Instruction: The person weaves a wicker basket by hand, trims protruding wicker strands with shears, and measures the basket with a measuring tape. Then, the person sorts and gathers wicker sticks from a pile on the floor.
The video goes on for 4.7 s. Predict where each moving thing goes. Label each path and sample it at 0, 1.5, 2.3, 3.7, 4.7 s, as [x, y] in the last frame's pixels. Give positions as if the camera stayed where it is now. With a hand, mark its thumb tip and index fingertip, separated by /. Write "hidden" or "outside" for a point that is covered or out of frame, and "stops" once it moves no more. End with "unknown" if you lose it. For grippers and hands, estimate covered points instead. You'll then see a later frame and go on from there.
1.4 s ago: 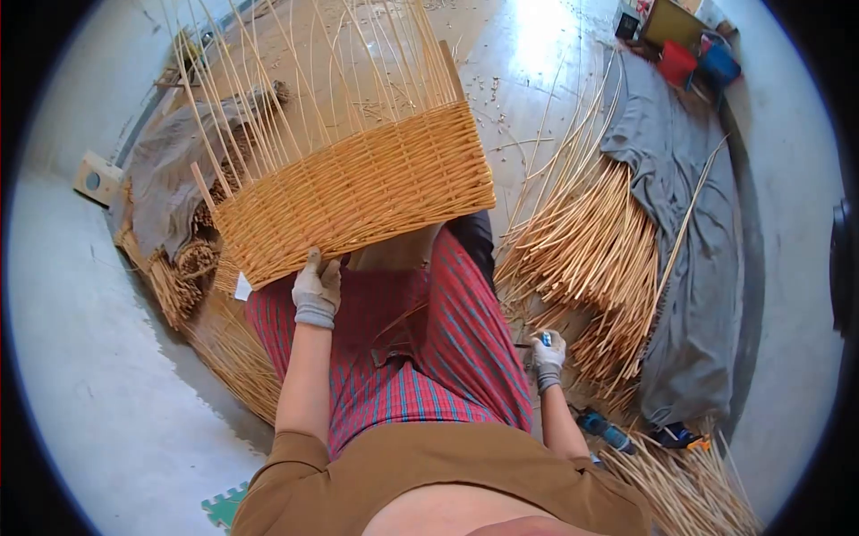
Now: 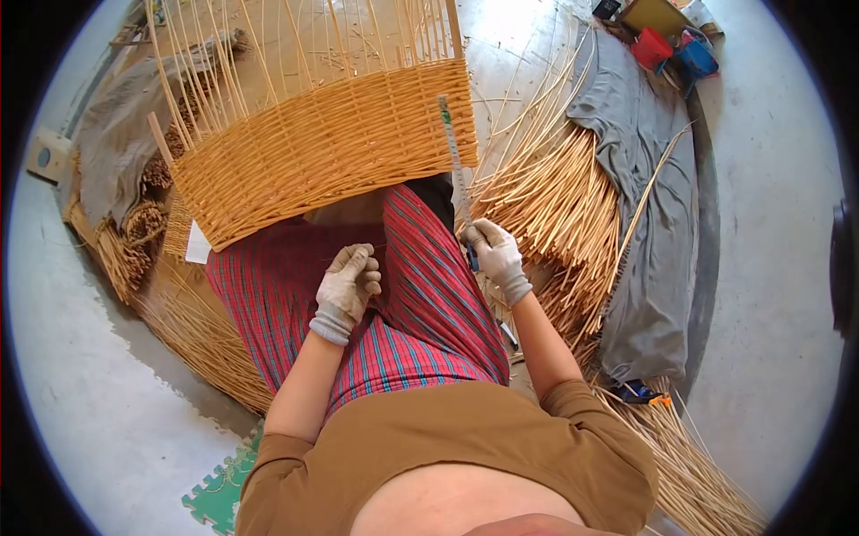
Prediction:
small blue tape measure: [471, 255] [478, 172] [489, 205] [464, 362] [464, 362]
bunch of long wicker sticks: [642, 208] [642, 208] [642, 208] [643, 237] [455, 60]
left hand: [360, 249]/[367, 247] [377, 260]/[383, 260] [350, 233]/[354, 228] [425, 189]/[426, 186] [427, 154]/[427, 157]
right hand: [467, 229]/[464, 230] [475, 139]/[477, 142] [504, 177]/[492, 187] [610, 268]/[617, 268] [511, 178]/[519, 175]

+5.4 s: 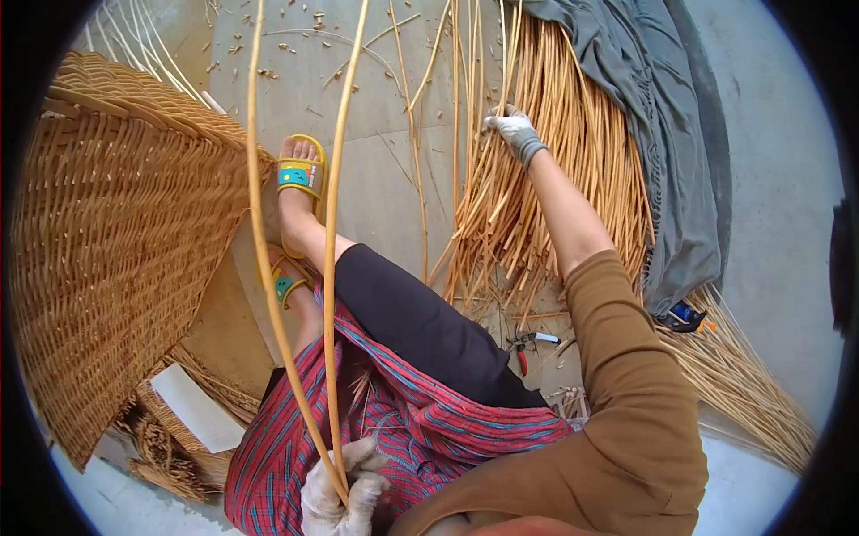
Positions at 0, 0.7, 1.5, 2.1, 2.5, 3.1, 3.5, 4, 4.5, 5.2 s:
bunch of long wicker sticks: [298, 281] [266, 330] [256, 359] [280, 379] [263, 392] [323, 505] hidden outside [298, 512] [304, 427]
left hand: [369, 480]/[353, 443] [373, 498]/[352, 459] [366, 503]/[332, 463] [372, 508]/[345, 468] [366, 514]/[343, 473] outside/[394, 510] unknown
right hand: [481, 115]/[484, 111] [456, 181]/[479, 168] [468, 174]/[481, 167] [424, 207]/[427, 205] [424, 206]/[436, 200] [717, 330]/[693, 301] unknown

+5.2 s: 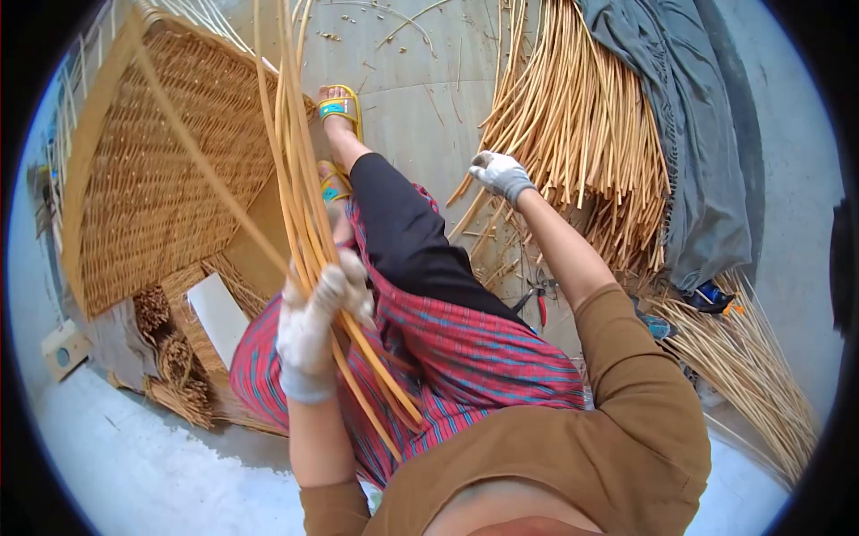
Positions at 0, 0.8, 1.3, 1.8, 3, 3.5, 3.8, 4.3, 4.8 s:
bunch of long wicker sticks: [302, 201] [379, 340] [389, 357] [412, 332] [374, 244] [359, 207] [356, 179] [346, 177] [371, 171]
left hand: [335, 267]/[328, 221] [392, 333]/[410, 281] [405, 350]/[400, 311] [438, 353]/[444, 320] [369, 276]/[402, 262] [382, 252]/[378, 261] [363, 258]/[364, 261] [341, 267]/[352, 238] [357, 271]/[396, 259]
right hand: [469, 170]/[476, 164] [421, 396]/[411, 357] [441, 428]/[432, 390] [440, 406]/[446, 384] [432, 331]/[430, 308] [527, 248]/[501, 241] [502, 102]/[491, 110] [471, 165]/[485, 145] [496, 176]/[496, 185]

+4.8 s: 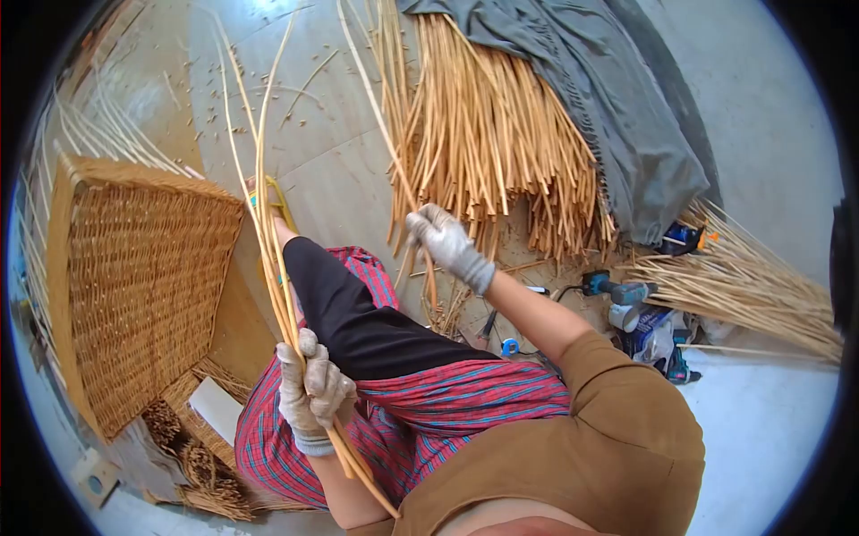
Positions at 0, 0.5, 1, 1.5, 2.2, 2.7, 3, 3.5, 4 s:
bunch of long wicker sticks: [272, 268] [291, 267] [295, 246] [297, 241] [295, 251] stops
left hand: [289, 353]/[318, 334] [327, 339]/[329, 304] [324, 314]/[338, 284] [326, 309]/[337, 282] stops
right hand: [404, 220]/[410, 227] [455, 181]/[450, 175] [467, 134]/[489, 119] [464, 131]/[478, 128] [480, 137]/[497, 127] [484, 139]/[498, 123] [477, 141]/[495, 123] [465, 138]/[463, 141] [451, 144]/[456, 149]

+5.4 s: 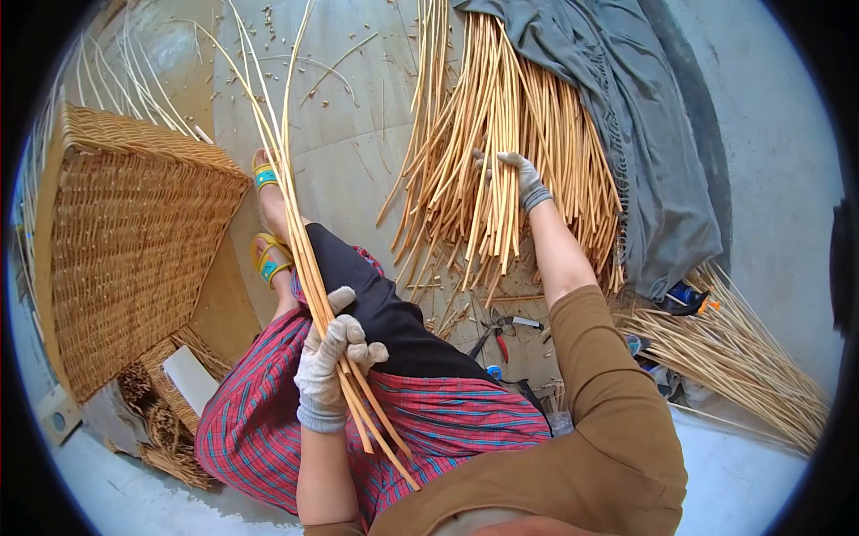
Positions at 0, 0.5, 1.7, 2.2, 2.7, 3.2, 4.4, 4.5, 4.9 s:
bunch of long wicker sticks: [303, 255] [316, 246] [511, 171] [551, 173] [556, 165] [460, 162] [282, 257] [248, 276] [353, 316]
left hand: [330, 325]/[343, 292] [377, 322]/[376, 278] [535, 210]/[544, 222] [556, 216]/[559, 221] [540, 200]/[554, 215] [465, 192]/[465, 208] [325, 500]/[294, 492] [328, 505]/[298, 502] [343, 535]/outside
right hand: [500, 152]/[476, 148] [515, 149]/[497, 138] [560, 188]/[559, 176] [562, 190]/[559, 180] [406, 182]/[398, 158] [475, 168]/[474, 152] [351, 494]/[318, 452] outside/[312, 508] outside

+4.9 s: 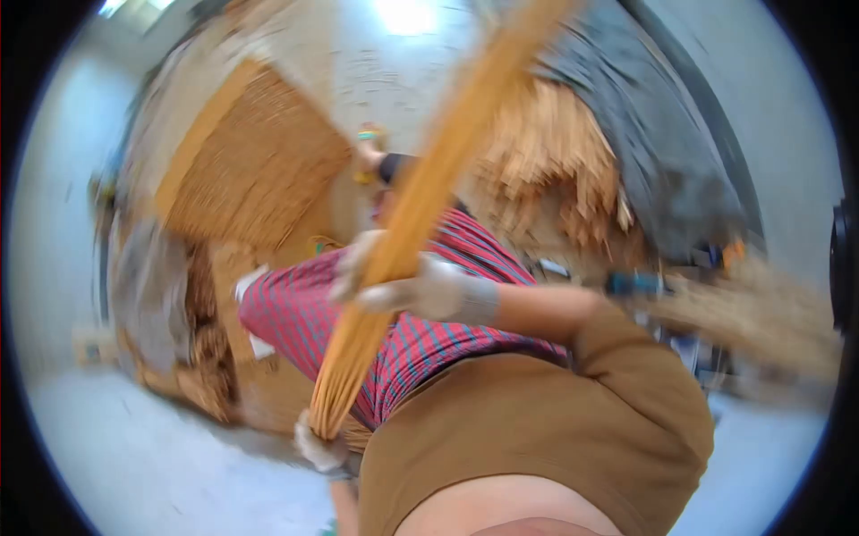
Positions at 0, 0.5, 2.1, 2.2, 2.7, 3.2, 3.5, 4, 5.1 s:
unfinished wicker basket: [252, 161] [252, 161] [326, 221] [332, 219] [317, 223] [288, 198] [314, 218] [323, 209] [308, 207]
small blue tape measure: hidden hidden hidden hidden hidden hidden hidden [567, 176] [378, 46]
bunch of long wicker sticks: [409, 228] [476, 259] stops
left hand: [331, 423]/[310, 413] [353, 441]/[329, 409] [335, 111]/[294, 75] [334, 144]/[294, 108] [239, 291]/[224, 309] [242, 290]/[244, 295] [256, 302]/[252, 304] [318, 265]/[305, 256] [189, 277]/[186, 270]
right hand: [366, 301]/[345, 274] [278, 245]/[252, 230] [398, 128]/[384, 136] [411, 128]/[400, 133] [563, 227]/[555, 243] [507, 315]/[504, 318] [522, 310]/[523, 310] [559, 178]/[573, 176] [380, 54]/[394, 48]

